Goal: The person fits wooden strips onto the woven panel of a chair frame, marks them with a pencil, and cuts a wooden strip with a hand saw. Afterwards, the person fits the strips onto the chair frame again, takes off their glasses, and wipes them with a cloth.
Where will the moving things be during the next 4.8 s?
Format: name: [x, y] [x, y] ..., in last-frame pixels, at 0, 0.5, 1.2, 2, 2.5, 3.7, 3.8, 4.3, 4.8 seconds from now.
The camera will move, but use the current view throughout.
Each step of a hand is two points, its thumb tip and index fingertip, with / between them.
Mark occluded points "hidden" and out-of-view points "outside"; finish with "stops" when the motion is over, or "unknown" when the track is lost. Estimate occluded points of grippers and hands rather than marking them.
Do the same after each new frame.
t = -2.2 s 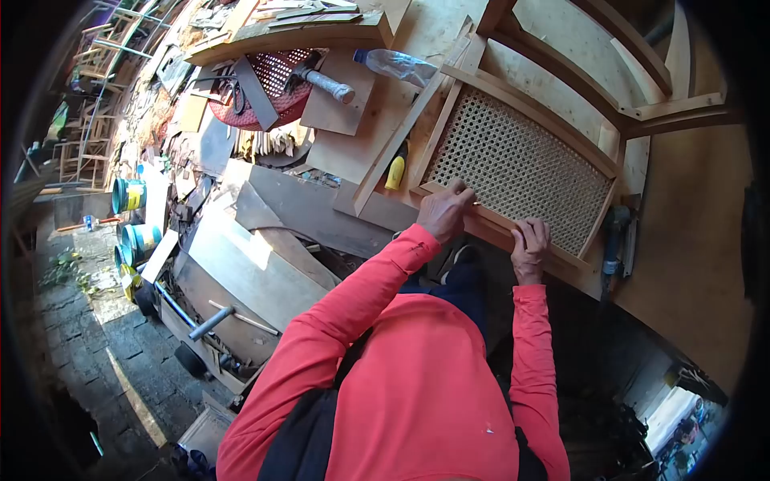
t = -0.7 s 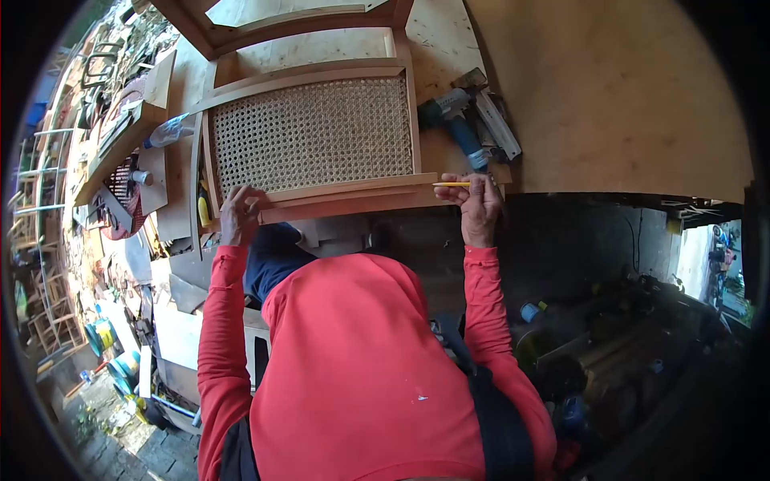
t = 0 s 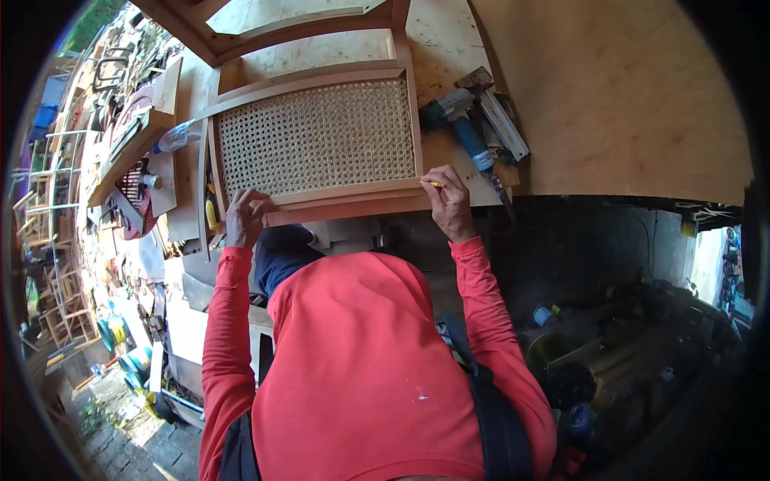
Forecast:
yellow pencil: [433, 183] [441, 180] [434, 180] [461, 181] [355, 198] [286, 169] hidden hidden hidden
thin wooden strip: [346, 190] [348, 189] [349, 190] [344, 190] [319, 195] [285, 160] stops
long wooden strip: [202, 186] [202, 186] [202, 186] [202, 186] [202, 186] [203, 144] [204, 147] [199, 205] [206, 209]
left hand: [264, 206]/[264, 201] [267, 206]/[264, 198] [267, 205]/[266, 201] [265, 208]/[262, 199] [276, 236]/[270, 230] [195, 219]/[185, 213] [196, 221]/[185, 213] [192, 306]/[184, 296] [198, 280]/[188, 272]
right hand: [426, 183]/[427, 178] [429, 179]/[430, 181] [426, 180]/[428, 183] [442, 187]/[432, 185] [334, 184]/[329, 185] [292, 170]/[275, 151] stops

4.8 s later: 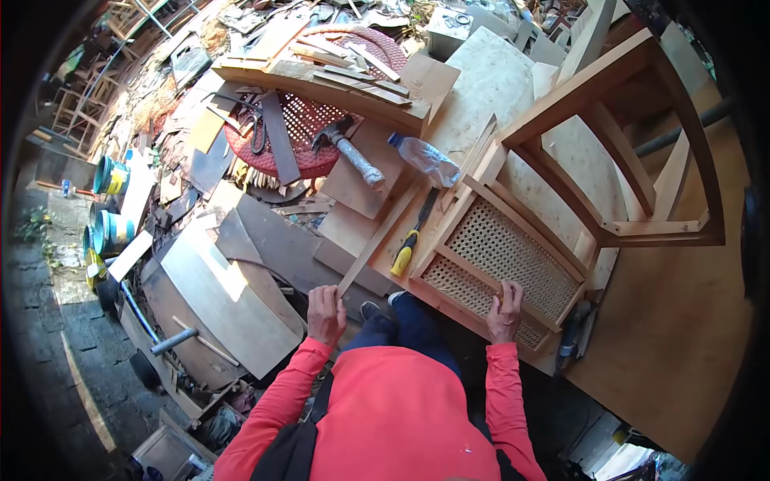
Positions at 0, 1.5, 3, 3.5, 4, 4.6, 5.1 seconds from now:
yellow pencil: hidden hidden [498, 282] [438, 238] hidden hidden [435, 229]
thin wooden strip: [497, 286] [513, 296] [513, 296] [513, 296] [513, 296] hidden hidden
long wooden strip: [380, 236] [346, 247] stops
thin wooden strip: [474, 154] [487, 59] [543, 317] [527, 313] [519, 296] [516, 292] [512, 285]
left hand: [339, 302]/[336, 289] [467, 39]/[461, 42] [498, 263]/[497, 264] [436, 246]/[446, 233] [433, 230]/[440, 225] [434, 215]/[435, 219] [438, 234]/[440, 225]
right hand: [497, 298]/[504, 280] [505, 301]/[523, 284] [508, 308]/[513, 307] [486, 281]/[491, 276] [482, 274]/[488, 265] [481, 277]/[485, 268] [477, 270]/[485, 258]

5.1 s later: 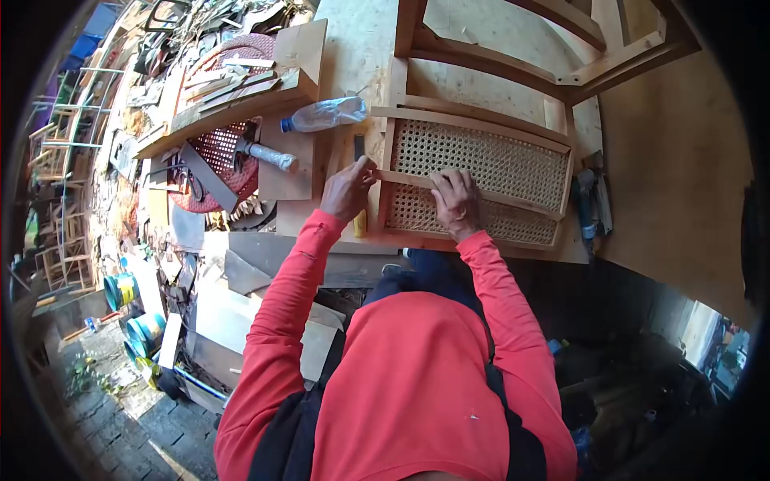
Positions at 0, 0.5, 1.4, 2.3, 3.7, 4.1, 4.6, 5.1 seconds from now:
left hand: [374, 178]/[370, 169] [375, 178]/[370, 169] [375, 178]/[374, 162] [481, 191]/[483, 180] [529, 211]/[532, 205] stops
right hand: [435, 192]/[435, 177] [415, 188]/[414, 173] [416, 187]/[414, 173] [444, 188]/[447, 174] [412, 191]/[414, 174] stops

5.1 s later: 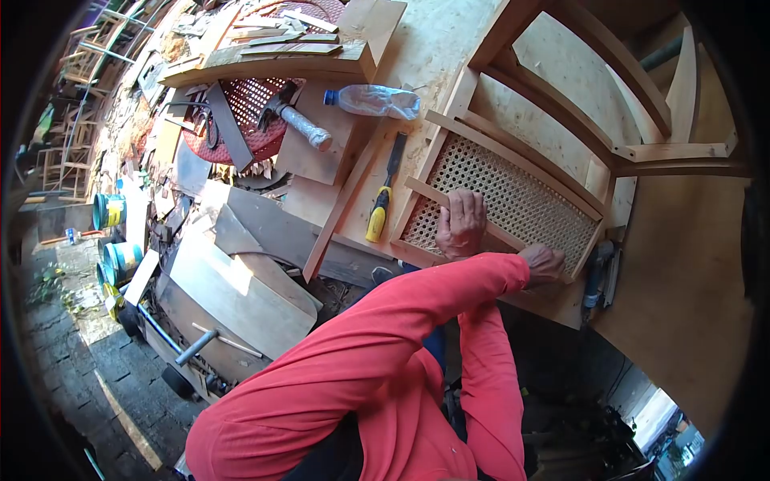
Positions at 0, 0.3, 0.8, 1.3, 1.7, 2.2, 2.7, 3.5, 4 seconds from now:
yellow pencil: hidden hidden hidden [411, 203] [423, 203] [432, 208] hidden hidden hidden
thin wooden strip: [519, 159] [519, 159] [519, 159] [519, 159] [519, 159] [519, 159] [519, 159] [517, 173] [500, 188]
left hand: [548, 270]/[549, 264] [549, 270]/[551, 262] [440, 185]/[451, 182] [421, 201]/[422, 191] [430, 204]/[431, 193] [428, 211]/[431, 205] [396, 159]/[400, 157] [428, 113]/[432, 112] [416, 126]/[417, 126]
right hand: [444, 209]/[449, 192] [444, 209]/[450, 193] [443, 209]/[450, 193] [444, 209]/[451, 194] [443, 210]/[451, 193] [445, 209]/[452, 194] [445, 210]/[450, 195] [487, 149]/[489, 136] [457, 160]/[460, 145]

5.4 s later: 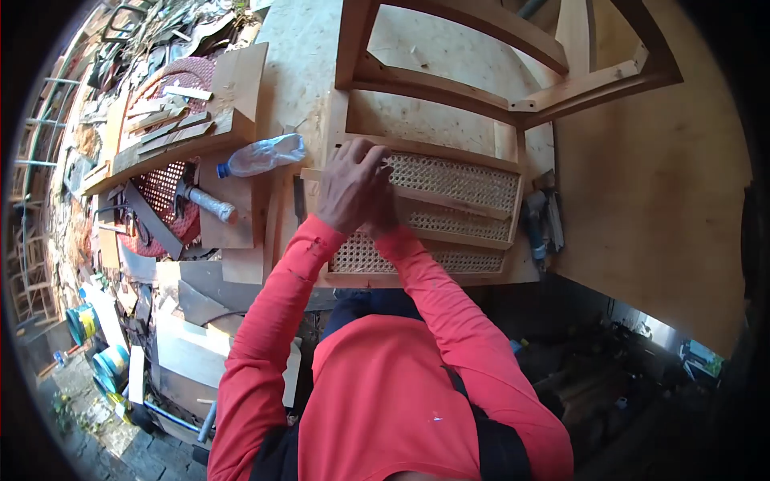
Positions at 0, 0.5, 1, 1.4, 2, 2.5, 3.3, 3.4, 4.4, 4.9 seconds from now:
left hand: [387, 174]/[385, 158] [471, 210]/[474, 201] [471, 216]/[476, 207] stops

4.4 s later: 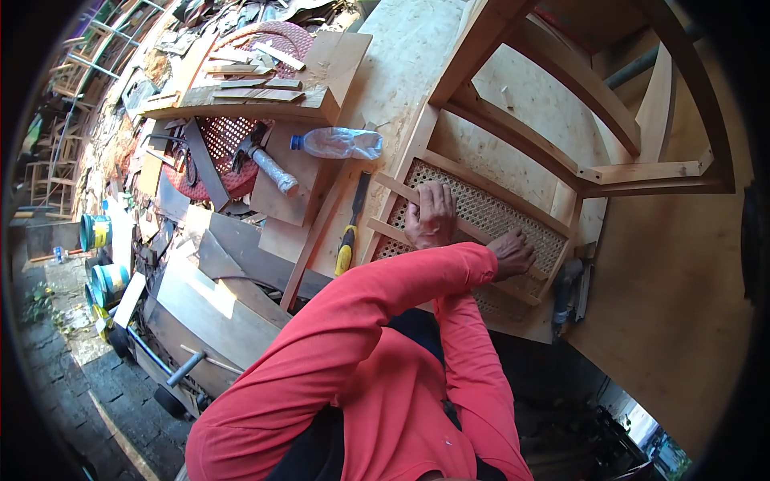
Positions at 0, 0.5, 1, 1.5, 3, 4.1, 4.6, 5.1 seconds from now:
yellow pencil: hidden hidden hidden hidden [385, 199] [348, 258] [329, 266] hidden
thin wooden strip: [462, 225] [464, 225] [471, 231] [477, 235] [467, 229] [468, 231] [470, 240] [475, 233]
left hand: [516, 266]/[523, 256] [517, 266]/[521, 258] [515, 267]/[521, 261] [519, 266]/[524, 260] [392, 198]/[395, 186] [345, 232]/[350, 230] [331, 273]/[333, 264] [463, 212]/[480, 200]
right hand: [415, 204]/[419, 189] [414, 207]/[419, 191] [416, 209]/[425, 198] [412, 207]/[425, 195] [420, 208]/[426, 195] [427, 207]/[432, 194] [452, 241]/[454, 231] [495, 230]/[508, 217]

